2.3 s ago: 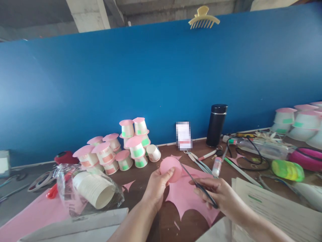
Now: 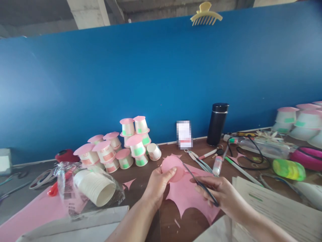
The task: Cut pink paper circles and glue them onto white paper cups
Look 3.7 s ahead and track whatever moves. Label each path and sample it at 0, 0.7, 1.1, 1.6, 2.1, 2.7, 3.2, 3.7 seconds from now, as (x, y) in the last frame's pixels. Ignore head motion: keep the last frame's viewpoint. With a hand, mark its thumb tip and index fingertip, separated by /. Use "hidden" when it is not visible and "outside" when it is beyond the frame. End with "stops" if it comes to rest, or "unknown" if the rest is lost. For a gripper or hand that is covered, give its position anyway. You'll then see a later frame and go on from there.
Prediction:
black-handled scissors: (197, 182) (198, 175) (196, 173) (201, 169) (203, 170) (203, 169) stops
pink paper circle: (173, 169) (170, 166) (167, 163) (183, 176) (190, 182) (189, 177) (189, 177) (185, 171)
left hand: (177, 166)/(178, 167) (174, 166)/(173, 167) (170, 164)/(170, 164) (187, 179)/(188, 180) (192, 184)/(193, 189) (181, 172)/(177, 183) (181, 172)/(178, 183) (178, 170)/(174, 180)
right hand: (194, 185)/(189, 183) (195, 178)/(191, 175) (197, 181)/(192, 173) (198, 177)/(195, 165) (198, 177)/(196, 169) (198, 175)/(198, 168) (197, 175)/(199, 169) (196, 176)/(199, 166)

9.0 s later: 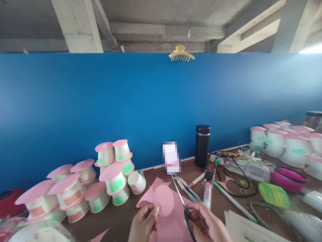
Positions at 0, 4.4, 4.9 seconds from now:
black-handled scissors: (185, 207) hidden (182, 217)
pink paper circle: (164, 200) (153, 200) (153, 201)
pink paper sheet with scalloped cut edges: (173, 220) (174, 221) (170, 226)
left hand: (159, 204)/(157, 215) (152, 202)/(148, 212) (152, 201)/(151, 209)

